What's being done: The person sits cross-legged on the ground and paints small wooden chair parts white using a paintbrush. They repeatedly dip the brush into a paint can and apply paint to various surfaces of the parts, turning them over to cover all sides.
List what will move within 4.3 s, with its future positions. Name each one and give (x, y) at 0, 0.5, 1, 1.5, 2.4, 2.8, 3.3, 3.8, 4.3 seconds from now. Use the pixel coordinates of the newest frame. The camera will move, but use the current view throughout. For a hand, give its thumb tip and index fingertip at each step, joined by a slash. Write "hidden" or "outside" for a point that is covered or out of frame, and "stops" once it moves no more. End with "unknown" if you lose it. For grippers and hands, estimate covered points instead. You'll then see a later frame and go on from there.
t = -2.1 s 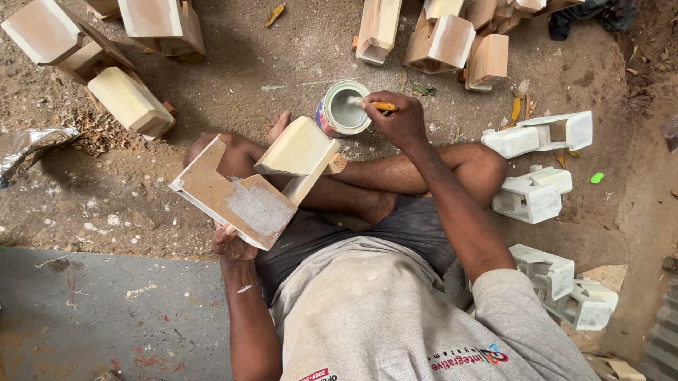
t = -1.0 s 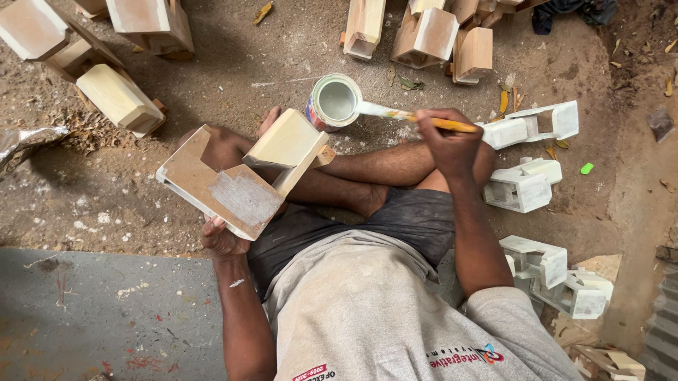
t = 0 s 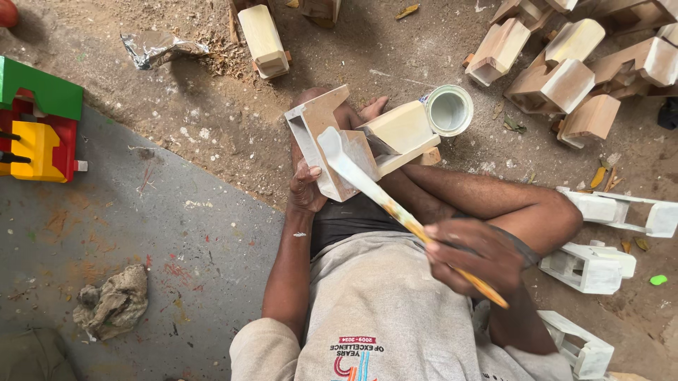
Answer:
paintbrush with orange handle: (407, 219) (404, 208) (398, 199) (412, 236) (394, 223) (407, 231) (422, 260) (408, 261) (435, 268)
right hand: (428, 248)/(430, 242) (416, 232)/(424, 225) (411, 229)/(419, 224) (425, 264)/(432, 258) (406, 253)/(409, 245) (418, 275)/(422, 264) (433, 296)/(437, 283) (420, 292)/(421, 282) (451, 301)/(460, 288)

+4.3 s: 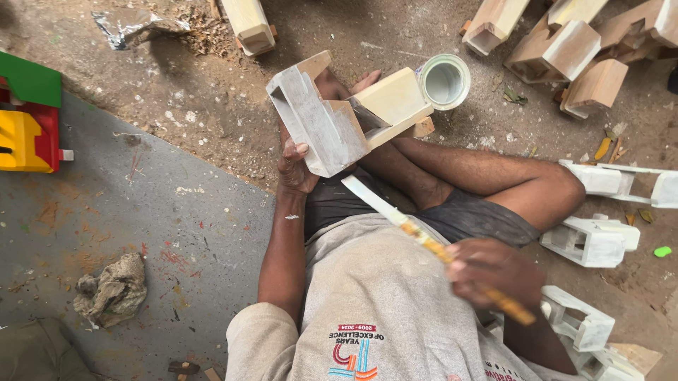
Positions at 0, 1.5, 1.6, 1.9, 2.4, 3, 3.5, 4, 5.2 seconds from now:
wooden toy truck body: (343, 116) (340, 121) (338, 120) (338, 120) (341, 120) (340, 123) (341, 123) (338, 124) (331, 138)
paintbrush with orange handle: (432, 246) (444, 219) (434, 198) (441, 222) (451, 238) (467, 196) (432, 169) (428, 195) (483, 94)
left hand: (304, 148)/(320, 118) (293, 152)/(314, 123) (295, 152)/(313, 122) (292, 154)/(312, 124) (298, 152)/(315, 122) (295, 151)/(314, 122) (296, 152)/(314, 124) (295, 151)/(314, 121) (293, 161)/(303, 132)
right hand: (449, 278)/(457, 265) (461, 243)/(465, 237) (457, 228)/(460, 221) (456, 245)/(461, 244) (465, 258)/(472, 255) (504, 205)/(504, 198) (455, 200)/(461, 194) (451, 218)/(454, 211) (479, 86)/(485, 87)

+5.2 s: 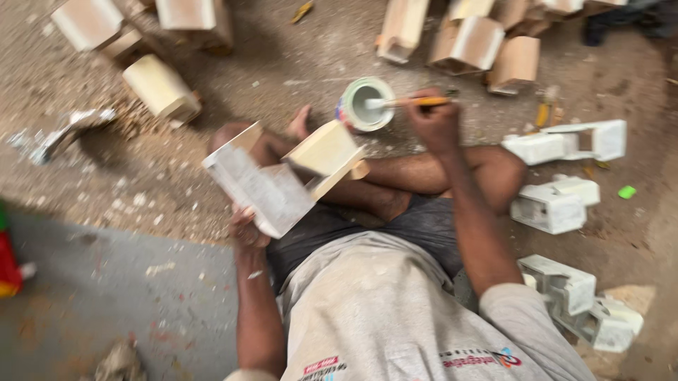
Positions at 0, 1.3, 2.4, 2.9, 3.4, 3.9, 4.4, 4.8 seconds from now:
wooden toy truck body: (283, 178) (291, 167) stops
paintbrush with orange handle: (408, 103) (379, 212) (343, 203) (349, 205) (362, 219) (361, 241) (377, 248) (357, 252)
left hand: (251, 212)/(255, 179) (253, 204)/(265, 170) (255, 204)/(267, 169) (253, 206)/(267, 170) (250, 207)/(265, 172) (253, 204)/(266, 169) stops
right hand: (402, 96)/(408, 96) (409, 233)/(408, 227) (375, 224)/(374, 218) (378, 223)/(376, 221) (387, 237)/(387, 233) (382, 260)/(380, 256) (400, 265)/(400, 265) (385, 279)/(385, 274)

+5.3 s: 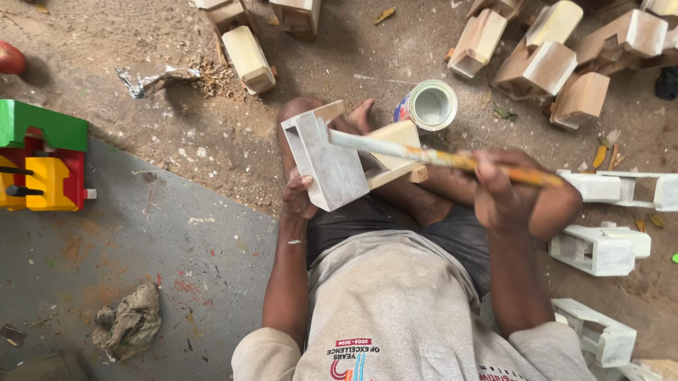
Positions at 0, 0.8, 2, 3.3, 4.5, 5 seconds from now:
wooden toy truck body: (352, 157) (353, 160) (335, 171) (338, 164) (348, 168) (346, 166)
paintbrush with orange handle: (443, 159) (442, 115) (453, 114) (510, 147) (422, 140) (440, 140)
left hand: (308, 178)/(326, 152) (309, 180)/(328, 155) (295, 190)/(311, 168) (301, 182)/(317, 161) stops
right hand: (487, 171)/(485, 162) (473, 110)/(469, 111) (442, 104)/(445, 103) (512, 163)/(520, 152) (453, 159)/(455, 150) (469, 155)/(474, 146)

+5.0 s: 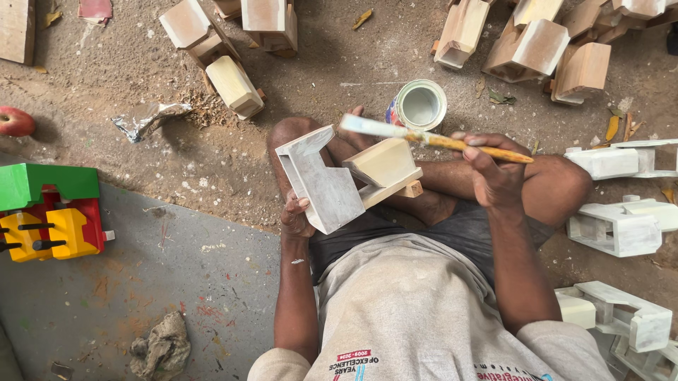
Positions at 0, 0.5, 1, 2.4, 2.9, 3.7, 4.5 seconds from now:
wooden toy truck body: (345, 176) (337, 183) (333, 183) (350, 178) (354, 176) (355, 169) (350, 160)
paintbrush with orange handle: (434, 140) (410, 158) (408, 156) (435, 157) (437, 152) (417, 243) (454, 259)
left hand: (305, 200)/(320, 173) (282, 199)/(310, 173) (276, 204)/(304, 172) (303, 197)/(322, 171) (309, 197)/(327, 171) (313, 195)/(328, 168) (312, 189)/(326, 161)
right hand: (466, 152)/(470, 142) (444, 168)/(448, 161) (444, 170)/(444, 165) (468, 170)/(470, 164) (473, 166)/(479, 162) (433, 255)/(436, 247) (480, 273)/(484, 268)

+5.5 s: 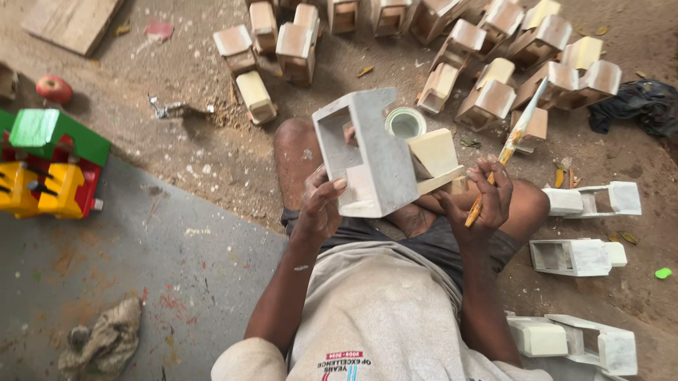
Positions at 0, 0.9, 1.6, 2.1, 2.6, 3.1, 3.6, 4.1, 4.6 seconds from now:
wooden toy truck body: (387, 159) (394, 158) (384, 128) (366, 154) (361, 156) (379, 151) (378, 141) (344, 158) (335, 161)
paintbrush with orange handle: (506, 151) (535, 165) (519, 144) (494, 153) (487, 163) (488, 166) (453, 159) (482, 193) (467, 208)
left hand: (340, 184)/(351, 160) (311, 184)/(351, 154) (334, 132)/(349, 119) (317, 151)/(338, 135) (313, 153)/(338, 138) (316, 145)/(339, 136) (331, 129)/(351, 129) (316, 133)/(349, 130) (309, 135)/(348, 133)
right hand: (435, 191)/(471, 172) (452, 191)/(480, 186) (436, 184)/(460, 174) (418, 197)/(465, 168) (418, 205)/(447, 191) (426, 207)/(434, 201) (390, 206)/(403, 193) (492, 249)/(499, 217) (502, 238)/(483, 231)

